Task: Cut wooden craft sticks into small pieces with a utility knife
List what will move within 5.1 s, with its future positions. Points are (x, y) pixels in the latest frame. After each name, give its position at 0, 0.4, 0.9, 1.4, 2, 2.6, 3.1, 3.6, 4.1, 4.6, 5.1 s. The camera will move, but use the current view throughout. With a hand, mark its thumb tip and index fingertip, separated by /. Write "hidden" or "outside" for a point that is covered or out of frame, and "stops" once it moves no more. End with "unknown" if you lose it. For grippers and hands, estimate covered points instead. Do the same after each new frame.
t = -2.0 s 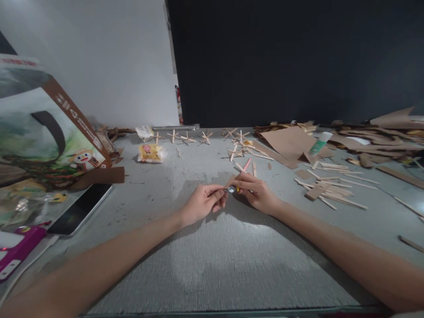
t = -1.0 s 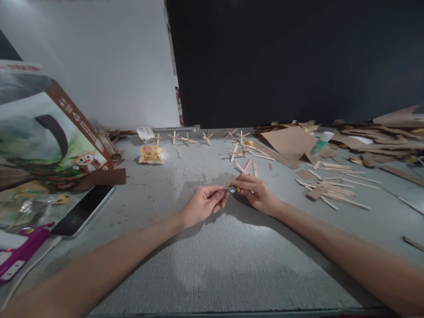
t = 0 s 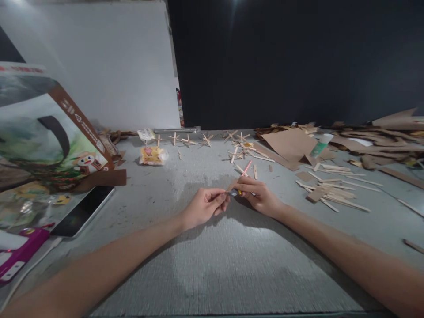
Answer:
yellow and black utility knife: (242, 193) (241, 192) (242, 193) (247, 183) (243, 185) (252, 178) (247, 186) (242, 198) (253, 191) (253, 194) (248, 190)
flat wooden craft stick: (231, 186) (231, 185) (229, 185) (224, 183) (228, 188) (226, 187) (231, 208) (236, 213) (228, 194) (232, 198) (227, 182)
left hand: (233, 194)/(229, 205) (233, 192)/(228, 205) (230, 191)/(227, 202) (227, 186)/(226, 191) (232, 191)/(225, 198) (231, 189)/(223, 194) (235, 196)/(228, 208) (235, 205)/(225, 199) (226, 193)/(214, 194) (230, 195)/(227, 206) (226, 188)/(223, 196)
right hand: (239, 189)/(224, 191) (240, 188)/(224, 190) (240, 190)/(225, 190) (246, 186)/(233, 183) (221, 191)/(229, 198) (234, 175)/(236, 185) (227, 185)/(233, 196) (227, 202)/(236, 210) (234, 195)/(240, 201) (241, 191)/(238, 198) (245, 200)/(234, 189)

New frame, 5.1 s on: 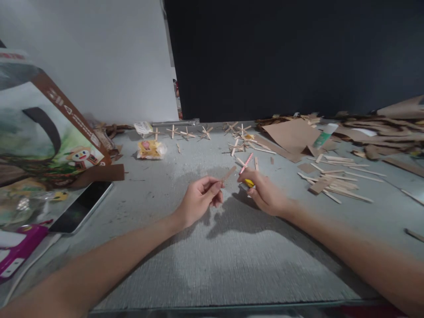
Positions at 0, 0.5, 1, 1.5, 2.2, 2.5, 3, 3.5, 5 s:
yellow and black utility knife: (249, 183) (239, 189) stops
flat wooden craft stick: (228, 176) (232, 184) stops
left hand: (226, 182)/(224, 190) (230, 189)/(230, 196) (230, 190)/(230, 195) (230, 190)/(231, 199) (231, 191)/(229, 205) stops
right hand: (246, 193)/(234, 183) (240, 193)/(224, 192) (241, 193)/(227, 193) stops

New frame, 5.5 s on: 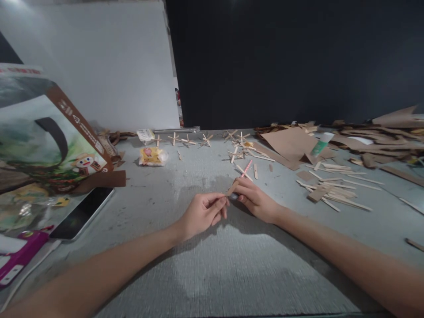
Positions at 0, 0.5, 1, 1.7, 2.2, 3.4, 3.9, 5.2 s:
yellow and black utility knife: (238, 198) (238, 197) (238, 197) (242, 191) (245, 185) (271, 196) stops
flat wooden craft stick: (231, 190) (229, 191) (230, 190) (225, 187) (223, 184) (211, 178) (211, 179) (220, 188)
notched wooden craft stick: (255, 171) (255, 171) (255, 171) (255, 171) (255, 171) (257, 173) (233, 176) (227, 192)
left hand: (229, 197)/(228, 209) (229, 197)/(228, 209) (230, 198)/(229, 209) (226, 193)/(227, 200) (226, 190)/(223, 196) (220, 185)/(212, 187) (218, 188)/(213, 180) (219, 196)/(223, 187)
right hand: (238, 200)/(229, 202) (238, 199)/(227, 201) (239, 199)/(228, 202) (244, 192)/(235, 193) (239, 188)/(239, 187) (255, 173)/(257, 175) (238, 178)/(235, 175) (225, 197)/(234, 209)

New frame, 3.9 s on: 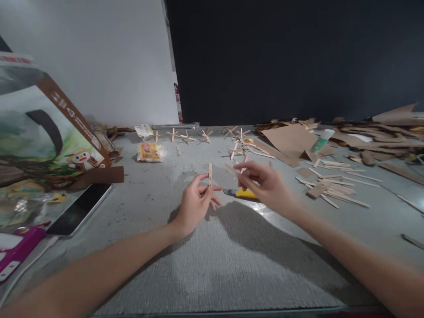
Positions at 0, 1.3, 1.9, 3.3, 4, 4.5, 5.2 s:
flat wooden craft stick: (210, 175) (219, 184) (222, 185) (224, 187) (224, 185) (225, 186) (216, 178)
notched wooden craft stick: (233, 171) (227, 188) (226, 190) (228, 192) (227, 195) (228, 194) (236, 182)
left hand: (218, 184)/(212, 177) (218, 192)/(222, 183) (217, 194)/(226, 183) (219, 199)/(229, 184) (220, 200)/(228, 185) (220, 200)/(228, 186) (219, 185)/(218, 181)
right hand: (238, 174)/(235, 171) (224, 193)/(233, 205) (223, 190)/(232, 205) (226, 196)/(235, 208) (229, 198)/(236, 207) (225, 197)/(233, 207) (228, 186)/(242, 200)

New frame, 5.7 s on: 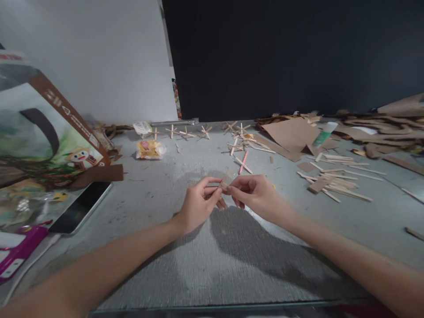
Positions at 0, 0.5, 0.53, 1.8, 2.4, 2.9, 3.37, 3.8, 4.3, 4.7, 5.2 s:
flat wooden craft stick: (223, 180) (226, 182) (226, 182) (213, 173) (215, 178) (217, 181) (216, 181) (217, 181) (214, 176) stops
notched wooden craft stick: (226, 186) (227, 190) (227, 190) (233, 189) (226, 183) (226, 184) (228, 181) (228, 180) (254, 166) (272, 162) (275, 165)
left hand: (226, 188)/(224, 184) (222, 194)/(229, 186) (222, 194)/(229, 186) (218, 179)/(212, 178) (220, 180)/(218, 190) (226, 186)/(218, 196) (225, 186)/(220, 192) (224, 186)/(221, 190) (217, 178)/(219, 186) (216, 177)/(217, 185) (215, 180)/(217, 183)
right hand: (221, 188)/(231, 201) (223, 191)/(235, 204) (223, 191)/(235, 204) (229, 180)/(231, 188) (231, 175)/(231, 184) (231, 175)/(231, 184) (232, 175)/(232, 183) (233, 174)/(233, 182) (250, 161)/(255, 170) (264, 162)/(265, 160) (245, 170)/(248, 173)

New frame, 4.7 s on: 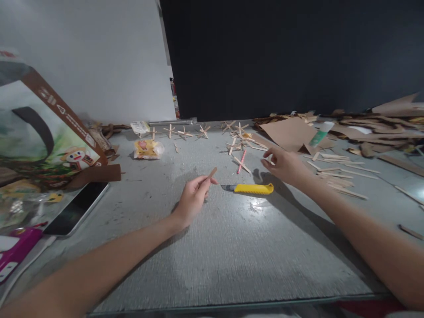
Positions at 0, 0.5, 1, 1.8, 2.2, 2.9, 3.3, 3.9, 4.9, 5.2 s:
yellow and black utility knife: (249, 188) (249, 188) (249, 188) (241, 175) (237, 183) (245, 181) (250, 193) (251, 192) (251, 199) (257, 204)
flat wooden craft stick: (211, 175) (211, 175) (210, 173) (214, 173) (218, 178) (217, 177) (221, 178) stops
thin pale wooden stick: (242, 164) (238, 167) (231, 174) (236, 171) stops
left hand: (215, 177)/(216, 185) (214, 179)/(216, 183) (219, 180)/(213, 182) (227, 177)/(215, 162) (234, 186)/(221, 166) (230, 184)/(217, 162) (226, 188)/(223, 166) (225, 188)/(223, 167) (223, 188)/(225, 168) (221, 188)/(224, 169)
right hand: (262, 161)/(263, 160) (244, 170)/(246, 172) (238, 175)/(239, 177) (239, 176)/(234, 173) (237, 187)/(231, 186) (234, 182)/(233, 188) (233, 187)/(240, 200) (235, 189)/(241, 201) (233, 190)/(235, 200) (227, 190)/(235, 201)

